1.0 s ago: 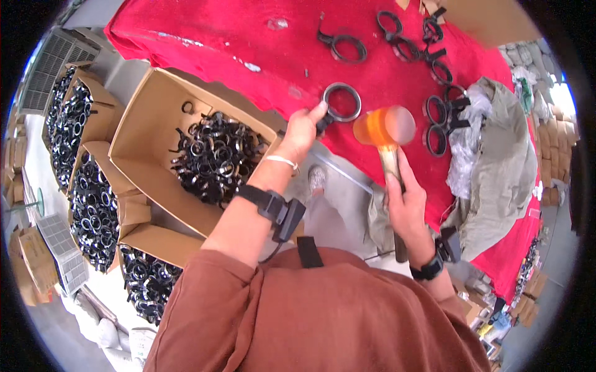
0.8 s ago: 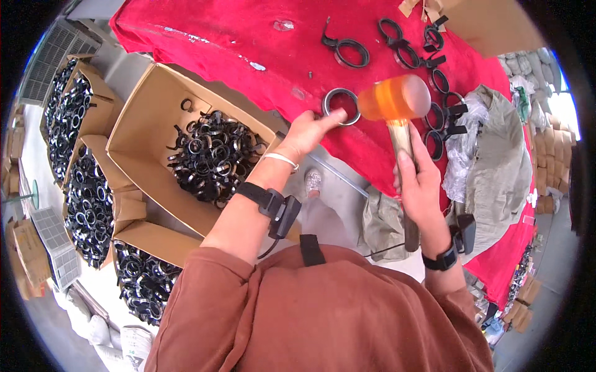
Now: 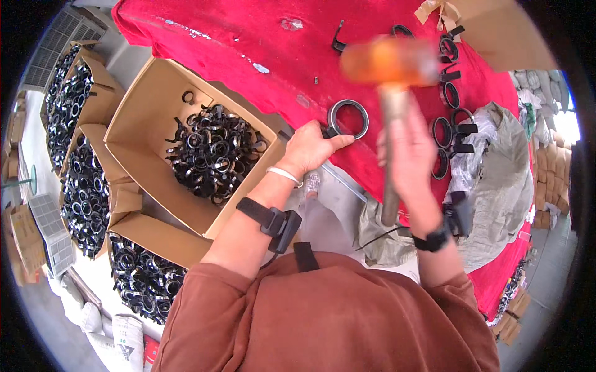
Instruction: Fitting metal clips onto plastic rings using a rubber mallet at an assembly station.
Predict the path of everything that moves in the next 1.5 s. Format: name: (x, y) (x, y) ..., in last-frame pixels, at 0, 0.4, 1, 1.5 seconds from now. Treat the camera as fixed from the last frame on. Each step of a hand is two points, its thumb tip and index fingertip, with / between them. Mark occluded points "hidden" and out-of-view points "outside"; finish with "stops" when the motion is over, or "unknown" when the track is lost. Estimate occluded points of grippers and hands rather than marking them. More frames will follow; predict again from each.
orange rubber mallet: (392, 84) (394, 109) (408, 110) (398, 90)
right hand: (384, 122)/(389, 94) (400, 134)/(407, 111) (402, 160)/(418, 127) (394, 147)/(414, 103)

